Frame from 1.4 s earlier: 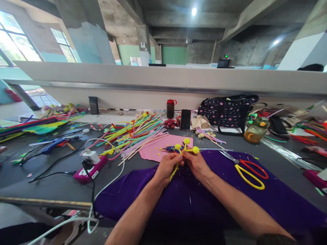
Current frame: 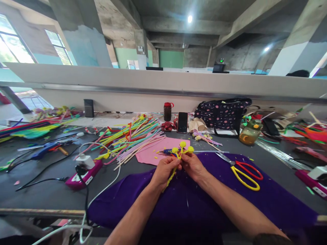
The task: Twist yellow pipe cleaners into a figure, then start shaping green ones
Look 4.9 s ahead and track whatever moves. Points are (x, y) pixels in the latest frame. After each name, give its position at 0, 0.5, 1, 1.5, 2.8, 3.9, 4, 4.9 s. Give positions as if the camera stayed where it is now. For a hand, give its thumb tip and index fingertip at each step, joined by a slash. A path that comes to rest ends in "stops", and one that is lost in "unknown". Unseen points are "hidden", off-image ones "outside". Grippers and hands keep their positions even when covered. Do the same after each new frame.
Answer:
yellow pipe cleaner flower sprig: (180, 155) (186, 159) (178, 160) (179, 161) (173, 162) (170, 156) (169, 156) (172, 157)
left hand: (180, 160)/(180, 166) (172, 154)/(178, 158) (171, 154)/(173, 155) (178, 160)/(179, 159) (176, 159)/(176, 156) (171, 157)/(170, 156) (173, 157)/(171, 156) (174, 157)/(174, 156)
right hand: (182, 156)/(181, 155) (186, 151)/(184, 151) (179, 157)/(178, 159) (180, 161)/(178, 164) (178, 164)/(179, 153) (173, 169)/(175, 165) (174, 168)/(175, 167) (176, 164)/(177, 167)

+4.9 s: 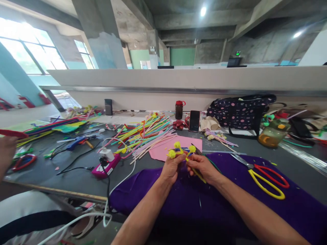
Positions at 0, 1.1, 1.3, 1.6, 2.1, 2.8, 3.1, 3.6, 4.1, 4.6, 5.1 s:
yellow pipe cleaner flower sprig: (184, 154) (224, 130) (218, 131) (216, 132) stops
left hand: (186, 155)/(186, 154) (196, 165)/(197, 162) (196, 166)/(197, 163) (196, 167)/(198, 164) (197, 167)/(199, 165) (198, 168)/(199, 166) (198, 169)/(199, 167) (203, 182)/(207, 182) (200, 172)/(204, 174) (184, 143)/(185, 145) (187, 147)/(189, 150)
right hand: (188, 162)/(189, 165) (225, 134)/(224, 136) (221, 134)/(221, 136) (220, 135)/(218, 136) (217, 136)/(218, 136) (217, 139)/(218, 136) (208, 148)/(207, 145) (201, 164)/(200, 150) (201, 163)/(200, 150) (222, 138)/(221, 136) (222, 137)/(224, 140)

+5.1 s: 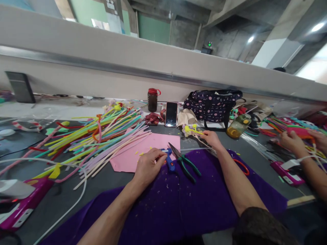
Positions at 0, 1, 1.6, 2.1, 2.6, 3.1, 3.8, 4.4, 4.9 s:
yellow pipe cleaner flower sprig: (194, 131) (195, 129) (198, 123) (202, 121) (196, 130) (197, 130) (196, 132) (198, 125) (200, 122)
bunch of pastel pipe cleaner flowers: (191, 135) (191, 135) (191, 135) (191, 135) (191, 135) (191, 135) (191, 135) (196, 128) (199, 127)
left hand: (166, 157)/(168, 158) (170, 160)/(172, 163) (171, 161)/(173, 164) (171, 161)/(173, 165) (171, 162)/(173, 166) (172, 164)/(174, 167) stops
right hand: (200, 135)/(201, 137) (200, 134)/(201, 136) (204, 130)/(202, 131) (205, 129)/(202, 130) (201, 138)/(202, 141) (196, 140)/(200, 139) (198, 140)/(199, 140) (204, 133)/(203, 133) (206, 132)/(207, 133)

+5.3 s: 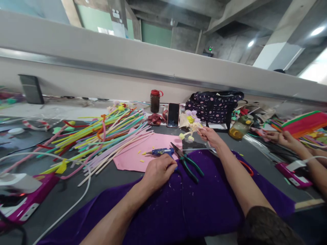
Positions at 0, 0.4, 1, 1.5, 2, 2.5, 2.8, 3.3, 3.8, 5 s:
yellow pipe cleaner flower sprig: (195, 123) (192, 130) (196, 133) stops
bunch of pastel pipe cleaner flowers: (194, 129) (189, 134) (192, 139) stops
green-handled pliers: (184, 159) (184, 159) (184, 159) (184, 159) (184, 159) (184, 159) (184, 159) (185, 159) (192, 156) (200, 168)
left hand: (175, 165)/(177, 168) (175, 165)/(176, 168) (175, 165)/(176, 168) (175, 166)/(176, 169) (171, 161)/(172, 164) (167, 157)/(168, 159) (176, 167)/(177, 170) (189, 190)/(189, 189) (157, 153)/(158, 156) (170, 166)/(171, 165)
right hand: (199, 131)/(198, 132) (196, 135)/(197, 137) (201, 135)/(201, 129) (200, 139)/(198, 135) (195, 151)/(194, 150) (197, 152)/(197, 152) (197, 155)/(196, 152) (186, 167)/(188, 158) (196, 164)/(194, 154) (199, 172)/(197, 164)

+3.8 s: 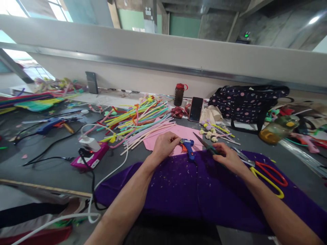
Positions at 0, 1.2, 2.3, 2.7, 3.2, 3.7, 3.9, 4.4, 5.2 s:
yellow pipe cleaner flower sprig: (218, 128) (218, 128) (218, 128) (215, 126) (219, 121) hidden hidden hidden hidden
bunch of pastel pipe cleaner flowers: (214, 133) (214, 133) (214, 133) (210, 130) (214, 123) (212, 123) (211, 124) (207, 127) (212, 128)
green-handled pliers: (211, 148) (217, 162) (226, 164) stops
bunch of pale pink pipe cleaners: (149, 135) (149, 135) (149, 135) (149, 135) (149, 135) (149, 135) (149, 135) (150, 128) (149, 128)
left hand: (179, 139)/(179, 141) (190, 152)/(190, 152) (149, 133)/(148, 133) (150, 132)/(148, 132) (150, 134)/(149, 133) (150, 134)/(149, 133) (149, 132)/(148, 132) (147, 133)/(147, 135) (147, 133)/(146, 134)
right hand: (215, 156)/(213, 147) (217, 165)/(215, 158) (225, 141)/(220, 139) (217, 133)/(218, 134) (220, 125)/(222, 126) (215, 124)/(217, 125) (216, 125)/(217, 126) (204, 134)/(206, 132) (194, 144)/(196, 145)

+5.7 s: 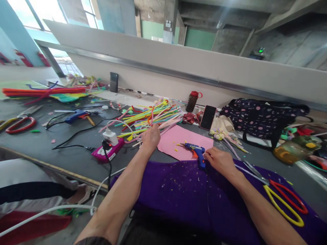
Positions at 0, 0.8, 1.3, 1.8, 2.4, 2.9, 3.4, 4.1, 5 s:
bunch of pale pink pipe cleaners: (162, 127) (160, 120) (160, 121) (161, 118) (169, 120) (170, 119) (171, 115) (167, 117) (170, 117)
left hand: (159, 129)/(157, 128) (163, 127)/(164, 127) (162, 127)/(162, 127) (160, 128)/(160, 129) (165, 128)/(164, 128) (168, 128)/(165, 128) (166, 127)/(166, 130) (167, 127)/(168, 129) (167, 130)/(169, 127)
right hand: (207, 154)/(207, 155) (205, 156)/(206, 156) (206, 155)/(206, 155) (206, 155)/(207, 155) (209, 155)/(208, 157) (206, 158)/(204, 159) (188, 144)/(187, 147) (172, 121)/(172, 123) (173, 116)/(173, 119)

